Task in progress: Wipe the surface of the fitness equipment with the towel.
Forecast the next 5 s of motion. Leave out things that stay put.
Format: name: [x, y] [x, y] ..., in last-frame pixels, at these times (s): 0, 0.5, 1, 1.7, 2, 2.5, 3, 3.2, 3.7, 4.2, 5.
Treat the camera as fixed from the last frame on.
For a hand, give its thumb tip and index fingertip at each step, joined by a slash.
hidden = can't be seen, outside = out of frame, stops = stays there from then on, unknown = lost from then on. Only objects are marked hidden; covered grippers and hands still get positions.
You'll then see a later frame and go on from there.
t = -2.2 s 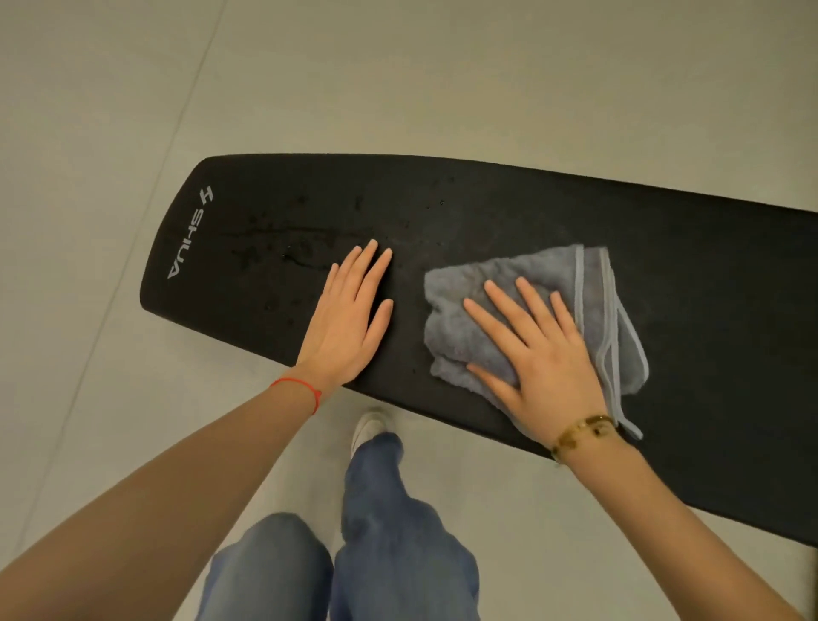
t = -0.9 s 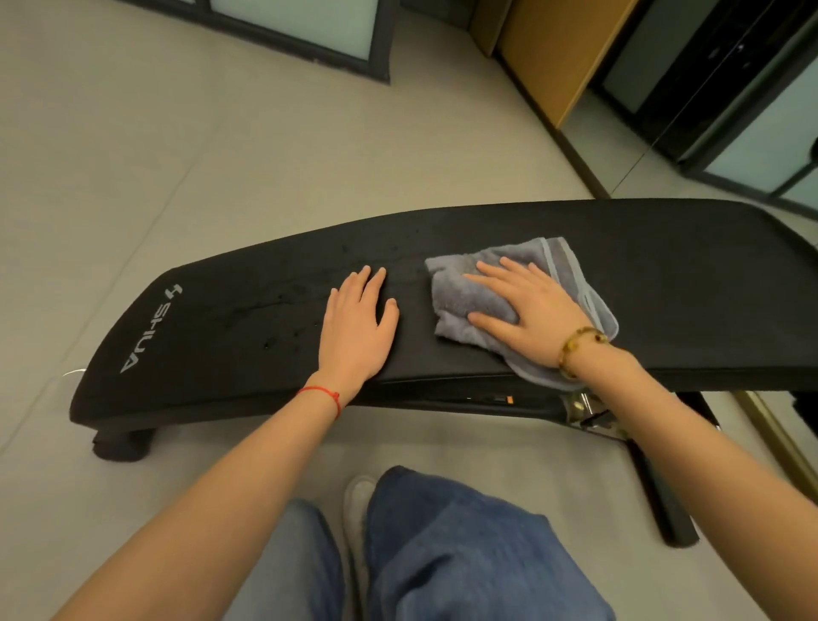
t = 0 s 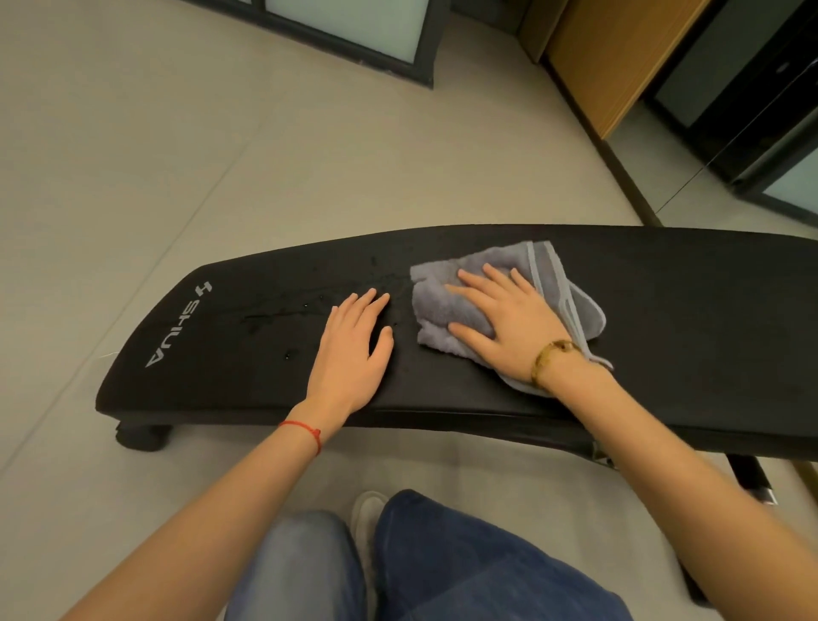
gray towel: [504, 309] [502, 283] [491, 265] [472, 308] [509, 260] [498, 274] [469, 298] [450, 265] [472, 258] [495, 263] [409, 291]
left hand: [386, 325]/[383, 291] [387, 324]/[384, 292] [387, 323]/[384, 291] [385, 325]/[382, 292] [387, 323]/[383, 290] [345, 329]/[342, 296] [333, 329]/[327, 296] stops
right hand: [454, 320]/[450, 278] [452, 289]/[452, 253] [445, 269]/[447, 235] [429, 324]/[420, 282] [463, 258]/[468, 228] [447, 274]/[450, 240] [426, 312]/[420, 271] [403, 274]/[405, 238] [422, 261]/[429, 228] [446, 263]/[452, 229] [366, 310]/[359, 275]

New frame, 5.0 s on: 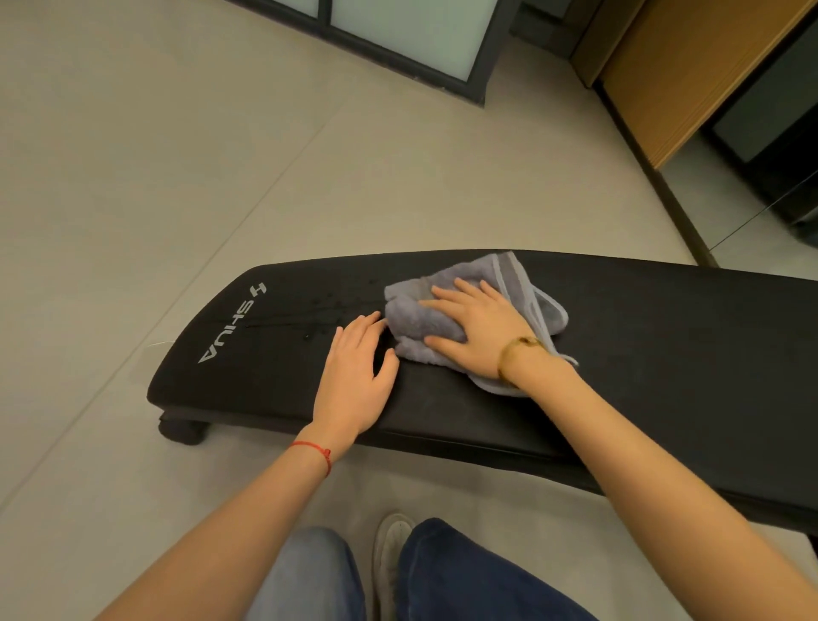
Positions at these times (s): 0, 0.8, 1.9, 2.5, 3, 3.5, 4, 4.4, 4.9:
gray towel: [473, 318] [529, 304] [586, 312] [580, 335] [488, 329] [423, 356] [406, 365] [386, 320] [398, 291]
left hand: [391, 346]/[387, 313] [389, 347]/[387, 313] [388, 346]/[388, 314] [388, 346]/[387, 314] [333, 360]/[326, 326] [293, 352]/[285, 324] stops
right hand: [428, 333]/[421, 295] [480, 306]/[484, 272] [536, 308]/[538, 269] [523, 331]/[531, 289] [439, 339]/[434, 297] [391, 378]/[373, 337] [370, 399]/[349, 354] [346, 341]/[339, 303] [354, 304]/[354, 272]

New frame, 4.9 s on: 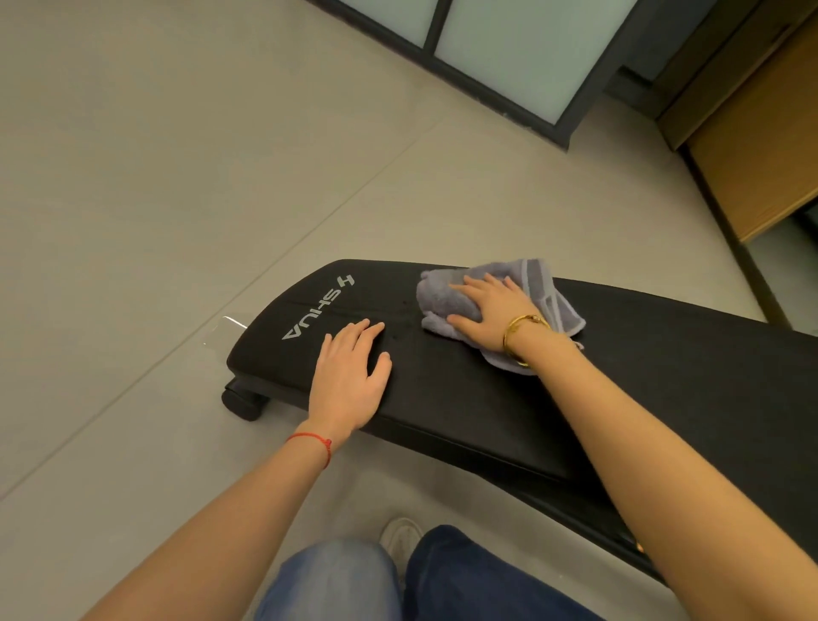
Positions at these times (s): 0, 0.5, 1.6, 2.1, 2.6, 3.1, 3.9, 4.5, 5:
gray towel: [497, 310] [527, 304] [559, 317] [595, 332] [557, 374] [507, 374] [516, 317] [481, 299] [489, 296]
left hand: [383, 349]/[379, 319] [383, 349]/[379, 320] [380, 349]/[378, 321] [380, 350]/[378, 320] [380, 350]/[378, 321] [380, 351]/[379, 321] [374, 348]/[370, 319] [339, 337]/[336, 316] [337, 337]/[336, 316]
right hand: [451, 314]/[453, 283] [478, 305]/[480, 273] [505, 312]/[513, 282] [542, 325]/[547, 294] [513, 385]/[501, 341] [465, 395]/[452, 351] [469, 323]/[471, 292] [438, 300]/[438, 278] [445, 300]/[446, 274]

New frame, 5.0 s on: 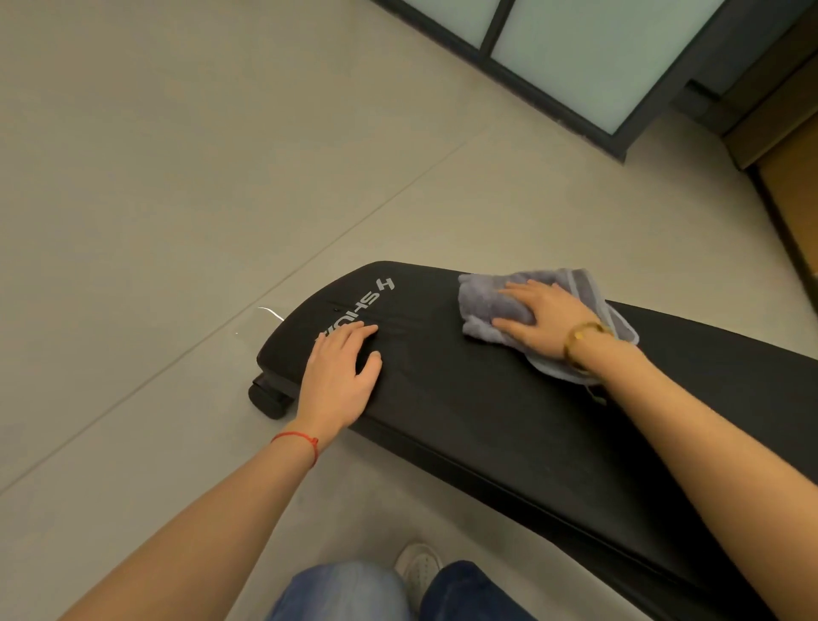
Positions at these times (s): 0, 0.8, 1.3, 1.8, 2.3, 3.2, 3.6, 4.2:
gray towel: [544, 319] [464, 340] [452, 325] [434, 310] [457, 311] [411, 345] [376, 336] [350, 331]
left hand: [374, 347]/[373, 323] [375, 347]/[374, 324] [348, 342]/[343, 316] [340, 341]/[337, 321] [339, 339]/[337, 320] [303, 343]/[299, 324] [291, 347]/[285, 325] [278, 348]/[279, 330]
right hand: [495, 318]/[497, 289] [423, 357]/[416, 317] [410, 338]/[404, 302] [393, 321]/[394, 292] [413, 316]/[416, 289] [378, 365]/[365, 327] [343, 354]/[332, 320] [319, 354]/[308, 319]

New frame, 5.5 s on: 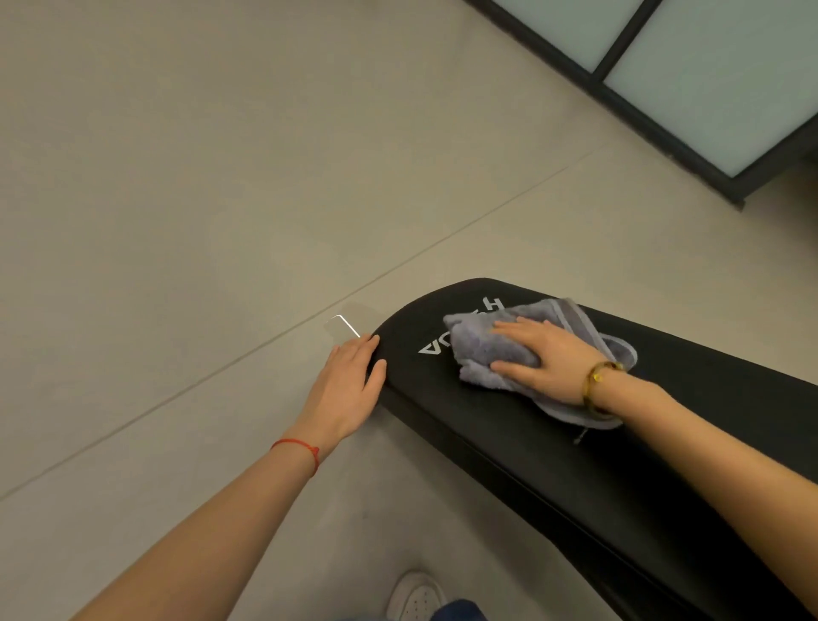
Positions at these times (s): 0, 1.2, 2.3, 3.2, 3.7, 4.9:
gray towel: [537, 356] [521, 348] [493, 352] [579, 484] [604, 510] [739, 609]
left hand: [380, 360]/[374, 335] [379, 362]/[375, 337] [380, 363]/[375, 339] [421, 396]/[424, 361] [419, 395]/[421, 363] [491, 422]/[497, 382]
right hand: [494, 361]/[487, 324] [479, 354]/[474, 322] [457, 367]/[445, 335] [491, 503]/[502, 411] [523, 545]/[537, 458] [613, 600]/[637, 510]

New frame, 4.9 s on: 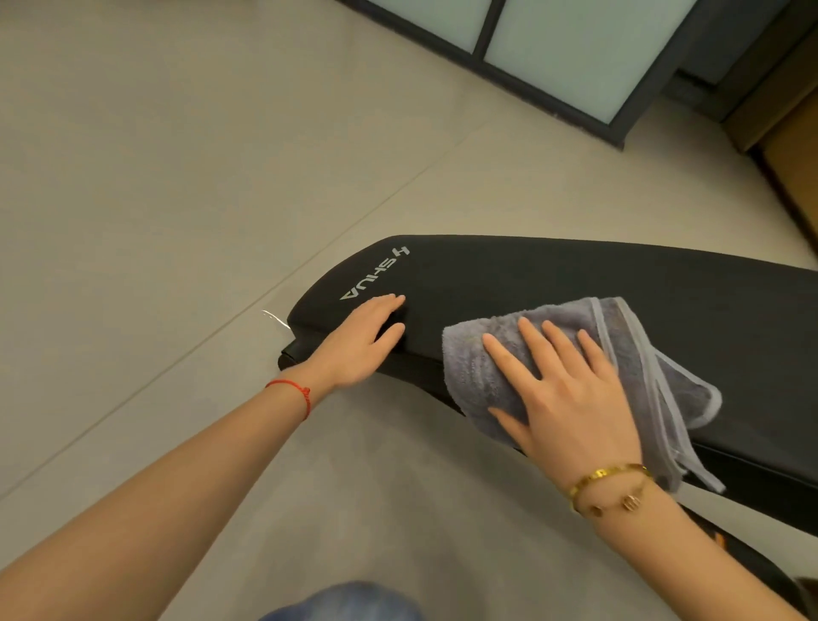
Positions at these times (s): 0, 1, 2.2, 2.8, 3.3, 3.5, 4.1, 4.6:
gray towel: [573, 382] [661, 415] [466, 357] [507, 367] [593, 384] [754, 456] [797, 476] [692, 429]
left hand: [398, 324]/[401, 296] [464, 345]/[468, 320] [336, 329]/[339, 305] [386, 326]/[372, 304] [476, 341]/[475, 310] stops
right hand: [499, 411]/[502, 343] [585, 473]/[577, 383] [418, 397]/[418, 328] [448, 403]/[455, 336] [510, 410]/[532, 347] [637, 468]/[660, 392] [675, 481]/[704, 407] [597, 462]/[612, 383]

